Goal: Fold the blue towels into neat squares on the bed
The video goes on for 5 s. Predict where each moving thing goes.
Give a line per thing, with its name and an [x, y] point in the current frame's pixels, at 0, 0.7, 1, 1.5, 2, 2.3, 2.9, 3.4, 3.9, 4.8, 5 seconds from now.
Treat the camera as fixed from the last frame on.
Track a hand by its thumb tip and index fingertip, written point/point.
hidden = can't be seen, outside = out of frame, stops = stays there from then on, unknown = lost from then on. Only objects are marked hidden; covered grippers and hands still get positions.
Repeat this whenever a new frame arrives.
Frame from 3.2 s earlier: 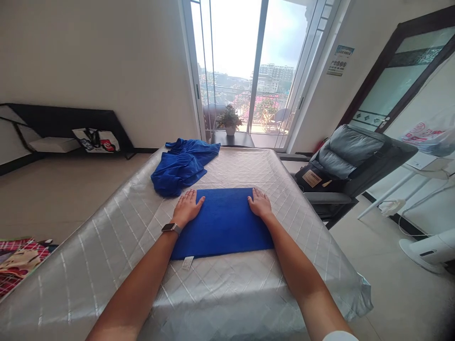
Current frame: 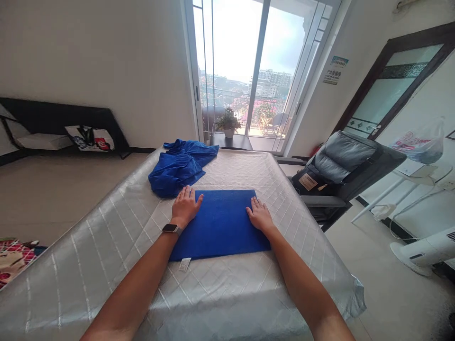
left hand: [202, 195]/[193, 188] [249, 212]/[244, 202] [213, 212]/[204, 202] [204, 212]/[194, 202] [204, 211]/[194, 202] [204, 213]/[193, 203] [252, 231]/[248, 214] [231, 225]/[227, 211] [194, 237]/[189, 220] [206, 237]/[200, 220] [241, 242]/[237, 222]
right hand: [247, 208]/[252, 199] [247, 208]/[251, 199] [247, 208]/[252, 199] [248, 207]/[252, 198] [249, 209]/[253, 199] [249, 223]/[254, 211] [250, 224]/[253, 211] [248, 223]/[253, 211] [248, 223]/[253, 211] [253, 243]/[257, 228] [253, 244]/[257, 228]

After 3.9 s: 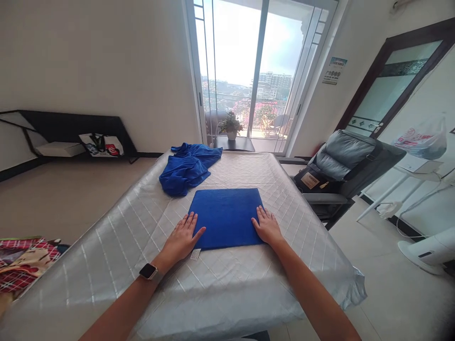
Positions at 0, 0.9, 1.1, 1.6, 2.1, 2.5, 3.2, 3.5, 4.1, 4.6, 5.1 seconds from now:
left hand: [204, 231]/[198, 216] [214, 230]/[208, 216] [247, 234]/[243, 217] [239, 235]/[237, 218] [203, 238]/[200, 221] [202, 238]/[199, 221] [198, 236]/[195, 222] [201, 244]/[193, 226] [241, 220]/[237, 207] [244, 210]/[239, 199] [206, 206]/[196, 198]
right hand: [253, 218]/[257, 207] [258, 236]/[261, 222] [258, 236]/[261, 223] [258, 236]/[261, 222] [258, 237]/[262, 223] [251, 215]/[253, 204] [252, 208]/[256, 199] stops

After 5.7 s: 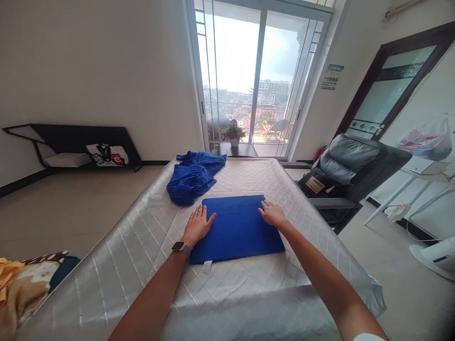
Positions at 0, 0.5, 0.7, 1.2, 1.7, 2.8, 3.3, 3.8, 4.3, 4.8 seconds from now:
left hand: [214, 215]/[204, 206] [214, 216]/[204, 206] [214, 216]/[205, 206] [214, 216]/[205, 206] [212, 215]/[202, 207] [253, 203]/[247, 197] [214, 204]/[205, 198] stops

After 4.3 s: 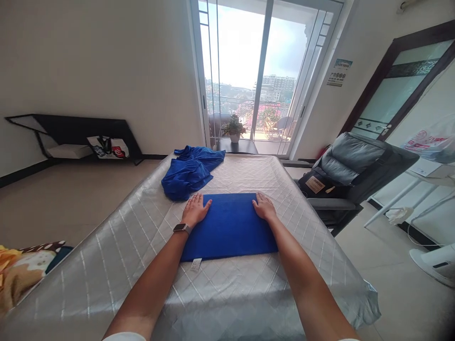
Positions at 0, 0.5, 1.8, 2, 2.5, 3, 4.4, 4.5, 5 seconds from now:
left hand: [210, 201]/[202, 194] [210, 201]/[201, 194] [211, 200]/[204, 194] [212, 200]/[204, 194] [212, 200]/[202, 194] [223, 197]/[210, 191] [213, 202]/[204, 195] stops

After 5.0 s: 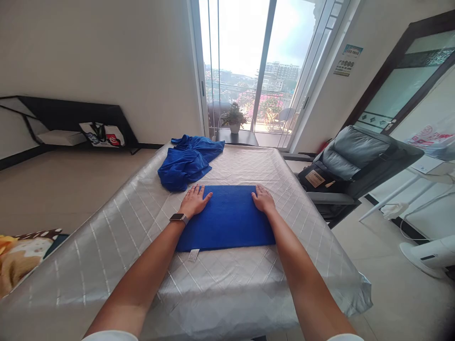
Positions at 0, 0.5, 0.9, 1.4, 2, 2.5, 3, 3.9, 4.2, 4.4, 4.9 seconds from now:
left hand: [212, 194]/[203, 186] [230, 193]/[222, 185] [258, 196]/[255, 189] [220, 193]/[214, 186] [216, 193]/[208, 186] [215, 193]/[207, 186] [215, 190]/[202, 185] [242, 193]/[235, 187] [215, 192]/[207, 186] [210, 193]/[200, 186] [210, 193]/[201, 186]

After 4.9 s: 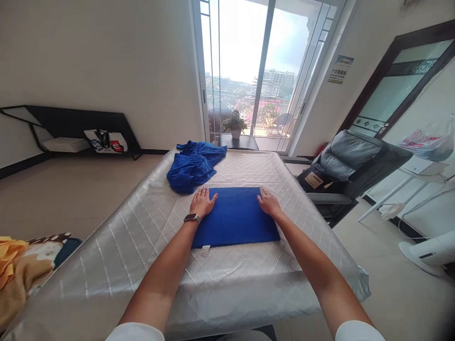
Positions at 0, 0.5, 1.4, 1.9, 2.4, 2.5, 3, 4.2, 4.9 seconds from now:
left hand: [216, 194]/[207, 188] [214, 194]/[205, 188] [247, 207]/[240, 197] [214, 208]/[204, 199] [213, 210]/[204, 201] [213, 211]/[204, 201] [217, 211]/[209, 199] [212, 235]/[203, 218] [210, 234]/[203, 219]
right hand: [258, 196]/[260, 188] [256, 203]/[260, 194] [257, 203]/[260, 195] [257, 203]/[260, 195] [259, 212]/[261, 202] [259, 218]/[262, 208] [258, 222]/[262, 211] [259, 222]/[262, 211] [254, 203]/[259, 196]

